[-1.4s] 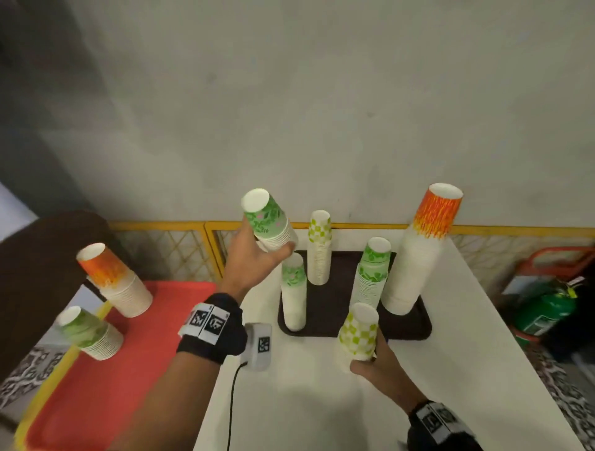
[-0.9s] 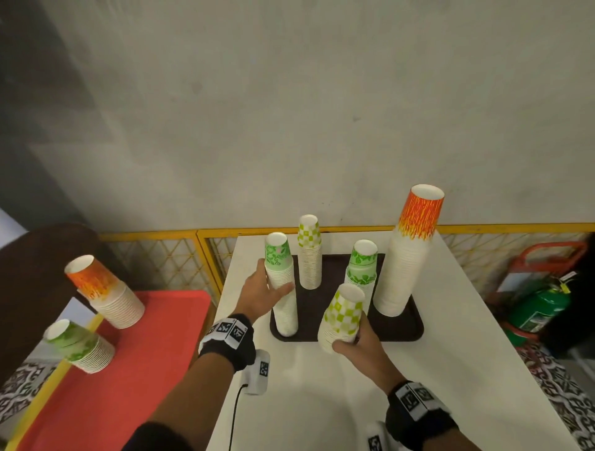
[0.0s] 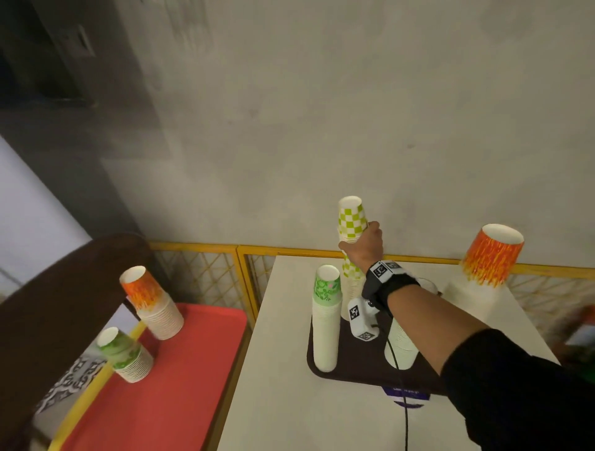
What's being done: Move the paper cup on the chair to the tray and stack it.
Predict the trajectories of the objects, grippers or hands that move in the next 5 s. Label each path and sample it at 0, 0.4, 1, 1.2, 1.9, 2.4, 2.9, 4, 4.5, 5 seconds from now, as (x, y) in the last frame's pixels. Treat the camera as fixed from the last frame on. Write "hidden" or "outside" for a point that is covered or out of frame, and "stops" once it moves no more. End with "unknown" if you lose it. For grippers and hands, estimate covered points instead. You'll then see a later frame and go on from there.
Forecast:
short stack of green leaf cups: (125, 354) (125, 354) (125, 354) (125, 354) (118, 350) (78, 424) (77, 425) (448, 265) (421, 284) (423, 282)
short stack of orange flame cups: (152, 302) (152, 302) (152, 302) (152, 302) (151, 300) (124, 367) (124, 360) (509, 381) (506, 353) hidden

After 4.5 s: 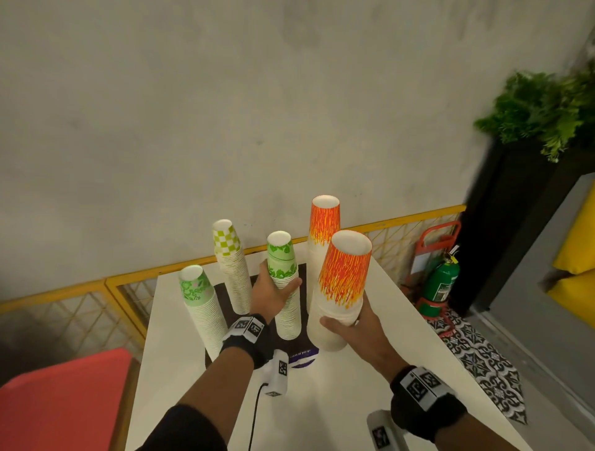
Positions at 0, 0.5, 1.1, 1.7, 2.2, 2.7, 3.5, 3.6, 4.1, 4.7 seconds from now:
short stack of small green floral cups: (196, 288) (196, 288) (196, 288) (196, 288) (196, 288) (201, 278) (198, 232) stops
short stack of green leaf cups: (282, 259) (282, 256) (282, 256) (282, 256) (282, 256) (282, 256) (282, 256) (282, 256) (283, 256) (271, 220)
short stack of orange flame cups: (339, 290) hidden hidden (327, 194) (327, 194) (327, 194) (327, 194) (327, 194) (332, 188) (311, 173)
tall stack of small green floral cups: (211, 327) (211, 327) (211, 327) (211, 327) (211, 327) (210, 312) (211, 274) stops
tall stack of green leaf cups: (288, 312) (288, 312) (288, 312) (288, 312) (288, 312) (288, 312) (288, 312) (288, 312) (289, 307) (276, 263)
tall stack of orange flame cups: (321, 246) (321, 246) (321, 246) (321, 246) (321, 246) (321, 246) (321, 246) (321, 246) (321, 261) (308, 244)

